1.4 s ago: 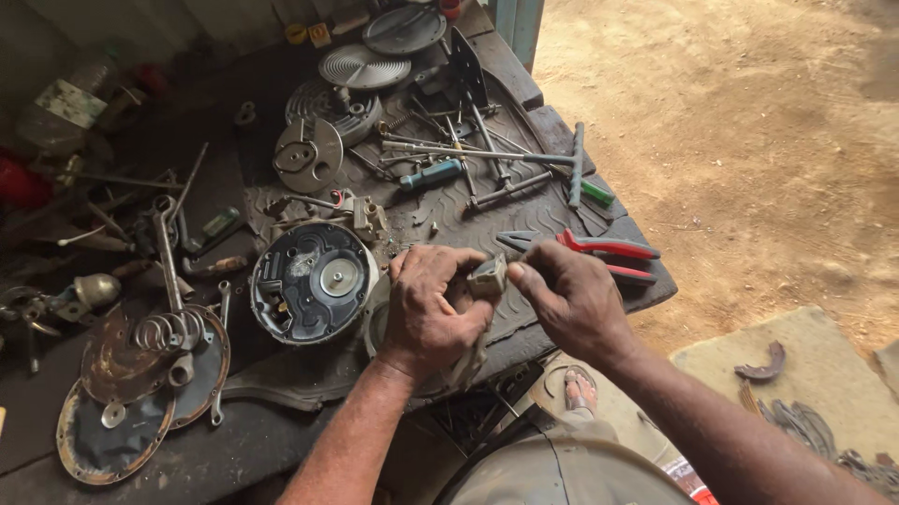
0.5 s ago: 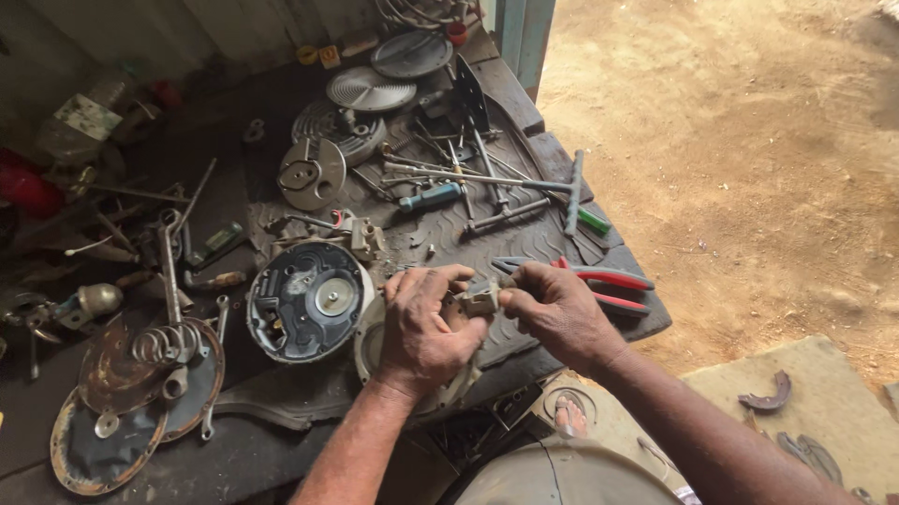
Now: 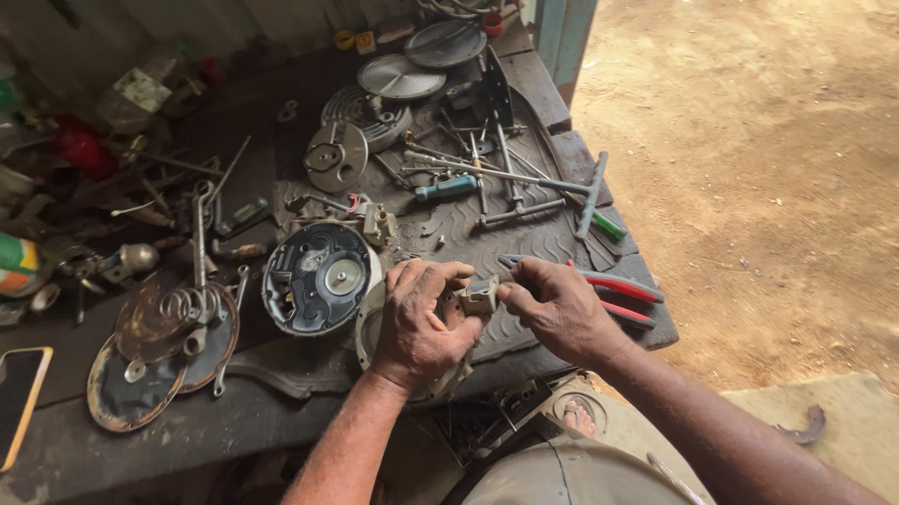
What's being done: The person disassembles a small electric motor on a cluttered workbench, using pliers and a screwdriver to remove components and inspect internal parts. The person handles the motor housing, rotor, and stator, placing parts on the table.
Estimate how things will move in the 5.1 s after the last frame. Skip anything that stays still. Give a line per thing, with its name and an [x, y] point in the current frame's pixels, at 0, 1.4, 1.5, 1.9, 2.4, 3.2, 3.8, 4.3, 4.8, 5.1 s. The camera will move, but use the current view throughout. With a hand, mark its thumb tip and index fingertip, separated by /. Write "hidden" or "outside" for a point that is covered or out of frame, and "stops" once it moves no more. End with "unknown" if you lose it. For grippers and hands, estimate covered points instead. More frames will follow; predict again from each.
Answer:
round silver housing cover with brass nozzle: [414, 344] [413, 339] [411, 343] [411, 342] [412, 341] [414, 338] [413, 340] [414, 336] [425, 338] [433, 332]
small metal valve block: [479, 297] [484, 289] [483, 290] [482, 289] [480, 293] [485, 291] [483, 293] [484, 290] [490, 293] [645, 181]
left hand: [476, 317]/[467, 273] [473, 315]/[465, 274] [475, 316]/[464, 276] [474, 313]/[465, 273] [477, 313]/[467, 275] [476, 312]/[466, 276] [482, 311]/[468, 274] [482, 307]/[471, 272] [490, 367]/[460, 279] [488, 358]/[469, 282]
right hand: [501, 292]/[507, 296] [505, 293]/[505, 288] [505, 284]/[509, 295] [506, 281]/[507, 291] [504, 289]/[503, 287] [510, 289]/[508, 276] [508, 290]/[509, 286] [514, 302]/[509, 272] [495, 313]/[497, 296] [634, 202]/[626, 204]

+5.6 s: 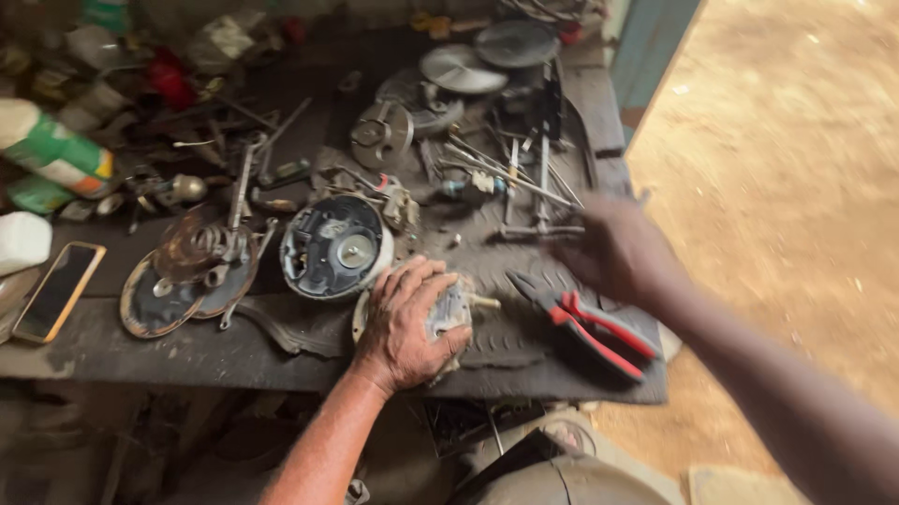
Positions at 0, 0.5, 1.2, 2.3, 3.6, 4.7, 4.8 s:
round silver housing cover with brass nozzle: [414, 325] [416, 330] [416, 326] [415, 309] [435, 282] [451, 283] [451, 283]
red-handled pliers: [582, 320] [563, 311] [518, 249] stops
left hand: [465, 334]/[450, 278] [442, 307]/[430, 277] [427, 327]/[431, 285] [437, 270]/[435, 248] [436, 358]/[448, 293] [477, 351]/[482, 265] [478, 348]/[482, 265]
right hand: [543, 250]/[560, 230] [576, 362]/[581, 322] [467, 309]/[460, 278] [470, 270]/[470, 269] [504, 323]/[519, 289] outside outside

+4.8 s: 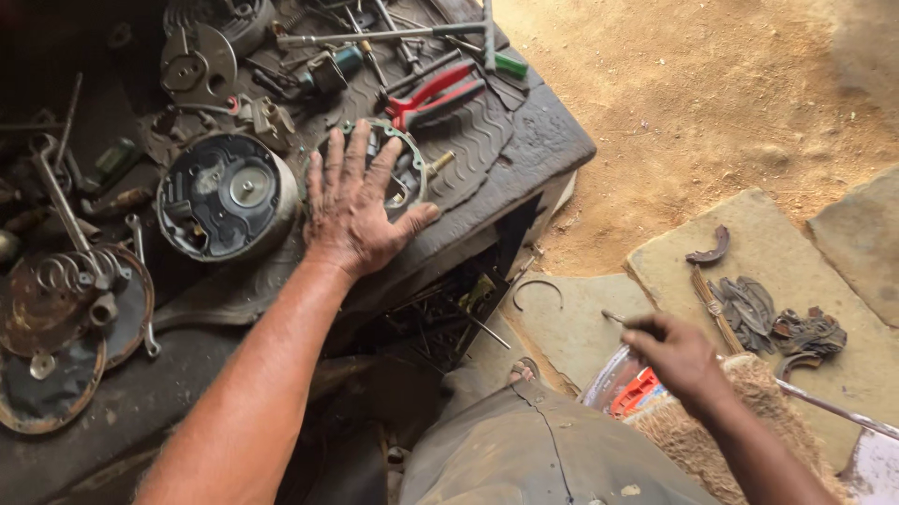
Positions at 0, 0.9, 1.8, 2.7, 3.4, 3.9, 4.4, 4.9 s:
right hand: [627, 337]/[626, 327] [545, 434]/[547, 427] [523, 469]/[528, 460] [517, 501]/[526, 487] [509, 484]/[519, 464] [495, 462]/[504, 444] unknown

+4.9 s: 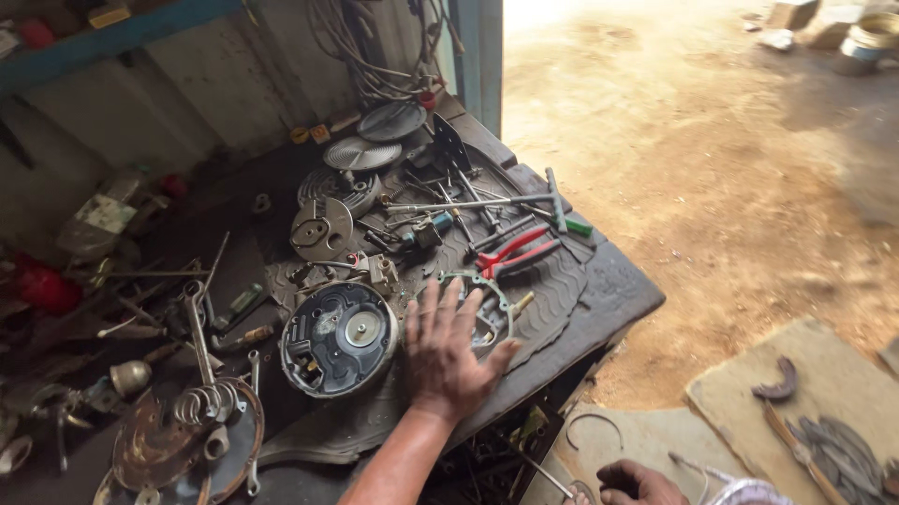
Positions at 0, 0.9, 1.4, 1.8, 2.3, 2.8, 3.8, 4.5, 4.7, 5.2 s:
round silver housing cover with brass nozzle: [462, 317] [465, 318] [474, 322] [473, 348] [416, 141] [419, 182] stops
round metal housing body with fittings: [340, 334] [340, 334] [340, 334] [365, 343] [397, 328] [430, 324] [447, 340] stops
black diaphragm with metal centre disc: [339, 337] [339, 337] [339, 337] [367, 345] [401, 327] [433, 317] [430, 311] [428, 303] [425, 300] [414, 291]
left hand: [517, 342]/[474, 291] [507, 325]/[472, 297] [386, 319]/[323, 293] [347, 328]/[291, 327] [350, 338]/[333, 346] [399, 353]/[385, 362] [438, 387]/[434, 370] [395, 301]/[395, 306] [391, 296]/[394, 303] [444, 307]/[411, 296]
right hand: [599, 489]/[599, 472] [532, 312]/[523, 293] [540, 313]/[532, 292] [539, 341]/[532, 323] [467, 123]/[473, 124] [482, 203]/[475, 180] [478, 374]/[462, 360] [441, 286]/[439, 280] [465, 308]/[443, 275] [425, 289]/[398, 260]

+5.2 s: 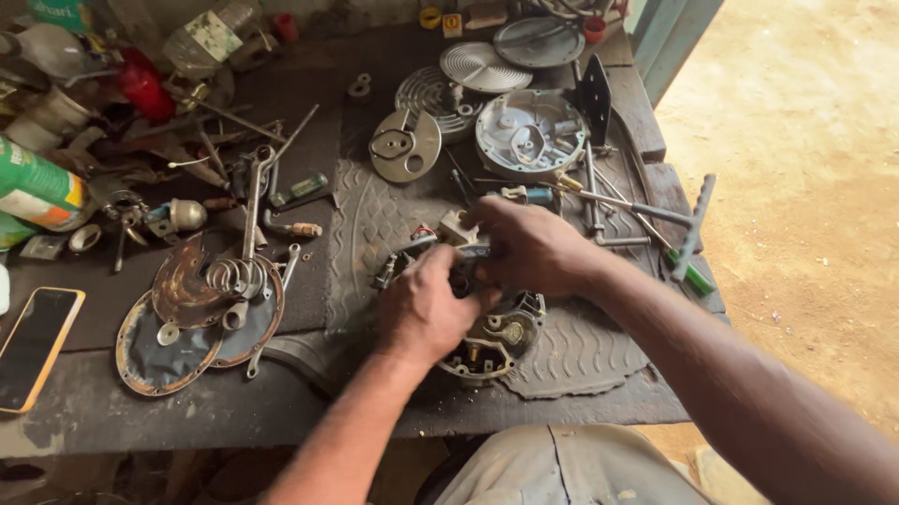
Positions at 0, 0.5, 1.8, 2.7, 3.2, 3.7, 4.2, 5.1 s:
black diaphragm with metal centre disc: [472, 261] [489, 290] [474, 281] [472, 283] [475, 289] [477, 287] [474, 295] [497, 277]
left hand: [495, 295]/[467, 263] [517, 328]/[491, 318] [500, 319]/[489, 324] [461, 258]/[467, 219] [474, 256]/[477, 237] [464, 259]/[468, 237] [443, 267]/[437, 263] [521, 323]/[535, 289]
right hand: [485, 266]/[471, 221] [615, 327]/[627, 296] [571, 302]/[584, 294] [509, 269]/[509, 260] [506, 275]/[509, 237] [518, 278]/[502, 237] [517, 283]/[499, 263] [517, 294]/[516, 248]

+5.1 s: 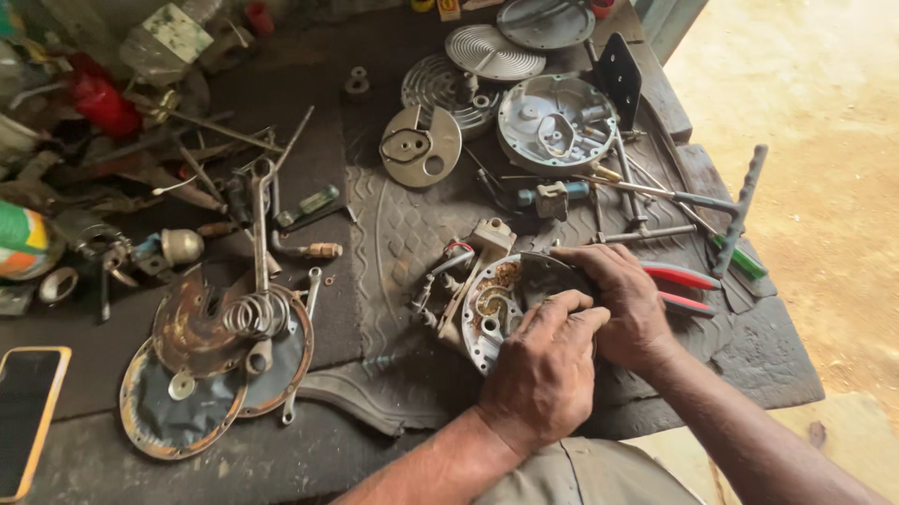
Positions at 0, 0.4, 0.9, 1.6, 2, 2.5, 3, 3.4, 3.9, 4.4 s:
black diaphragm with metal centre disc: [555, 292] [562, 300] [565, 299] [545, 300] [568, 302] [565, 318] [575, 314] stops
long T-handle socket wrench: [676, 195] [676, 195] [676, 195] [676, 195] [676, 195] [676, 195] [676, 195] [672, 190] outside [676, 177]
left hand: [594, 344]/[609, 305] [615, 377]/[632, 305] [635, 372]/[603, 326] [494, 290]/[499, 275] [554, 295]/[553, 266] [552, 295]/[547, 292] [552, 308]/[533, 275] [563, 300]/[553, 284] [569, 301]/[552, 258] [568, 300]/[553, 268]
right hand: [568, 303]/[563, 252] [556, 277]/[548, 220] [567, 278]/[570, 266] [606, 387]/[599, 326] [573, 409]/[576, 357] [630, 380]/[634, 354] [754, 272]/[762, 245] [712, 198]/[724, 198] outside [645, 75]/outside

